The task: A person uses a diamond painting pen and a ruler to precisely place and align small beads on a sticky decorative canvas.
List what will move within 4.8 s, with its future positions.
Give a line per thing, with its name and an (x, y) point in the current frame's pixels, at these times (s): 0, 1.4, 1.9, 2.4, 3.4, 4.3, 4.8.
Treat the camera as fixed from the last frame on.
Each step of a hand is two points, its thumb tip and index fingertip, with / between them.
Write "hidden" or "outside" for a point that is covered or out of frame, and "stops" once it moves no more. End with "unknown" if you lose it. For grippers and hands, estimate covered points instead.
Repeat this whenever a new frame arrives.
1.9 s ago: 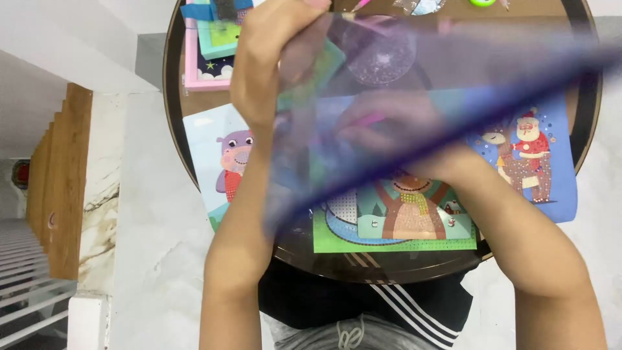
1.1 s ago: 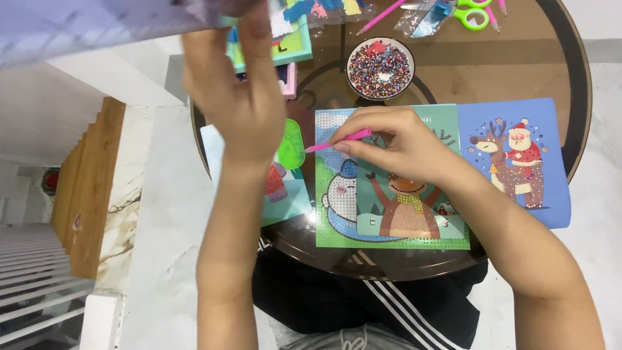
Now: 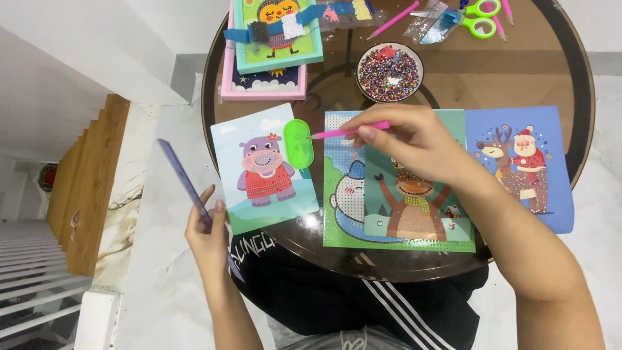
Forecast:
translucent purple ruler: (200, 209) (225, 212) (225, 212) (224, 212) (216, 250) (229, 242) (228, 248)
pink diamond painting pen: (350, 131) (328, 163) (329, 165) (329, 165) (362, 101) (376, 92) (374, 94)
left hand: (220, 202)/(213, 191) (242, 205)/(223, 185) (241, 205)/(223, 185) (242, 205)/(224, 186) (236, 227)/(237, 202) (254, 219)/(255, 195) (239, 235)/(235, 210)
right hand: (363, 131)/(344, 130) (333, 178)/(316, 168) (333, 178)/(317, 169) (334, 180)/(318, 170) (373, 117)/(359, 94) (378, 102)/(367, 86) (372, 102)/(356, 86)

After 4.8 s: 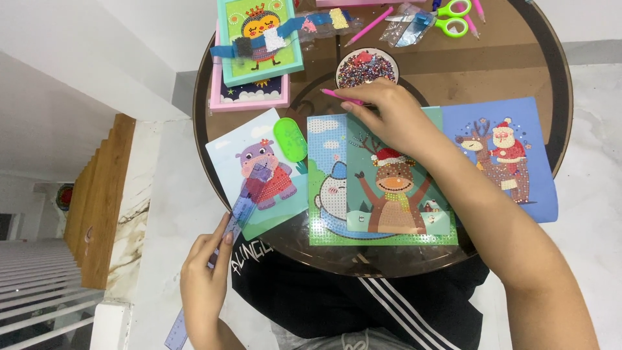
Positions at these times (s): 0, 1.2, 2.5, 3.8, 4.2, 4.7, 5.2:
pink diamond painting pen: (348, 97) (347, 96) (352, 94) (351, 98) (347, 106) (344, 109) (356, 87)
right hand: (346, 105)/(331, 91) (346, 105)/(328, 87) (347, 100)/(335, 91) (344, 107)/(335, 98) (340, 112)/(333, 104) (336, 114)/(327, 107) (351, 91)/(343, 88)

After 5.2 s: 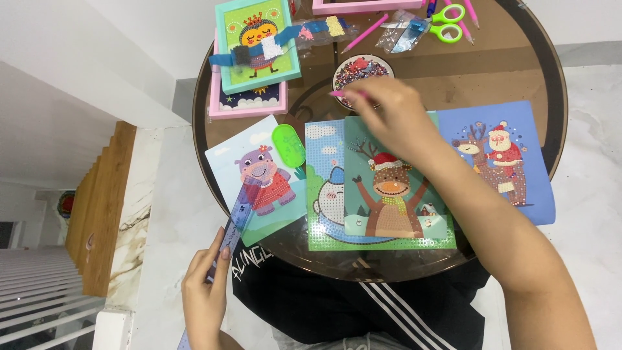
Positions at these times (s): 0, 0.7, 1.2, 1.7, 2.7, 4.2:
translucent purple ruler: (218, 262) (260, 261) (252, 260) (226, 257) (224, 258) (240, 256)
pink diamond painting pen: (353, 94) (387, 73) (387, 72) (309, 153) (305, 167) (305, 170)
left hand: (226, 253)/(219, 228) (265, 262)/(258, 236) (256, 259)/(249, 235) (226, 250)/(219, 228) (226, 250)/(220, 227) (256, 241)/(227, 217)
right hand: (348, 99)/(340, 95) (380, 62)/(391, 79) (381, 64)/(389, 79) (315, 163)/(301, 157) (309, 177)/(294, 171) (309, 181)/(292, 173)

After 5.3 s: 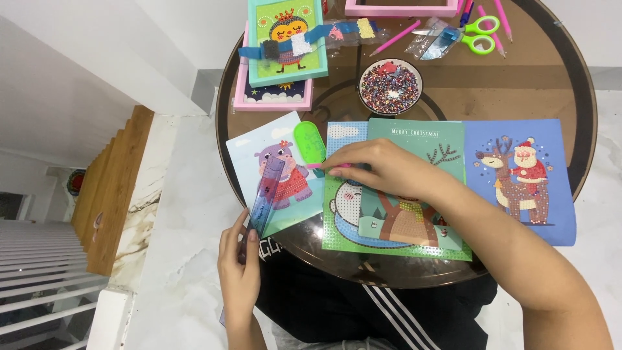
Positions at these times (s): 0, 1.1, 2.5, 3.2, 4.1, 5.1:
pink diamond painting pen: (331, 166) (331, 167) (342, 140) (423, 69) (428, 66) (422, 70)
right hand: (333, 177)/(318, 169) (332, 178)/(317, 170) (348, 152)/(334, 143) (433, 74)/(416, 72) (434, 71)/(419, 64) (428, 72)/(415, 69)

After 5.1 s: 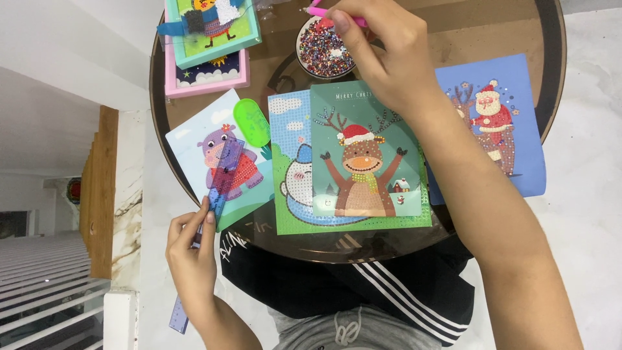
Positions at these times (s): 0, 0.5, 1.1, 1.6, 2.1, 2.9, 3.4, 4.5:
translucent purple ruler: (205, 228) (206, 227) (207, 225) (205, 229) (201, 233) (182, 242) (172, 231) (168, 235)
pink diamond painting pen: (337, 17) (335, 18) (333, 20) (331, 22) (331, 25) (329, 27) (329, 27) (322, 32)
left hand: (211, 218)/(206, 201) (210, 218)/(205, 200) (210, 218)/(205, 201) (210, 218)/(205, 201) (210, 218)/(206, 199) (200, 217)/(199, 199) (197, 224)/(174, 197) (195, 219)/(195, 190)
right hand: (342, 19)/(331, 18) (339, 20)/(329, 19) (338, 22)/(329, 20) (335, 24)/(326, 21) (334, 26)/(323, 25) (330, 28)/(316, 22) (329, 28)/(314, 21) (327, 33)/(315, 29)

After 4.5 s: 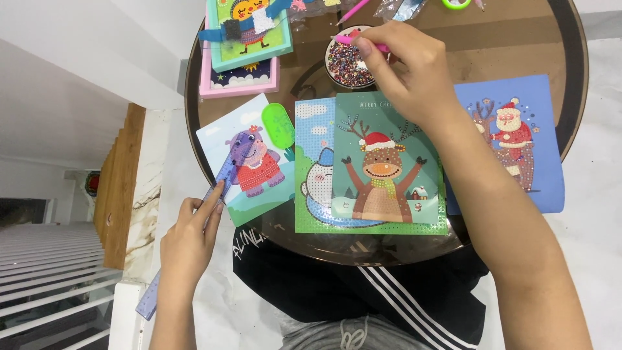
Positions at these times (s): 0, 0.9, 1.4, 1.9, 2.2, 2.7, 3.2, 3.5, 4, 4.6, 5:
translucent purple ruler: (194, 224) (202, 212) (198, 219) (199, 223) (199, 222) (204, 220) (214, 206) (214, 206) (218, 211) stops
pink diamond painting pen: (360, 43) (357, 45) (357, 47) (355, 48) (353, 50) (374, 30) (374, 37) stops
left hand: (220, 211)/(222, 184) (212, 208)/(206, 181) (224, 209)/(226, 181) (228, 210)/(231, 181) (228, 211)/(231, 180) (229, 209)/(230, 180) (231, 207)/(229, 183) (230, 209)/(225, 186) (230, 207)/(212, 188) stops
right hand: (364, 43)/(353, 40) (360, 47)/(353, 46) (359, 49)/(351, 46) (358, 49)/(349, 47) (357, 50)/(350, 49) (370, 32)/(371, 30) (368, 35)/(374, 39) stops

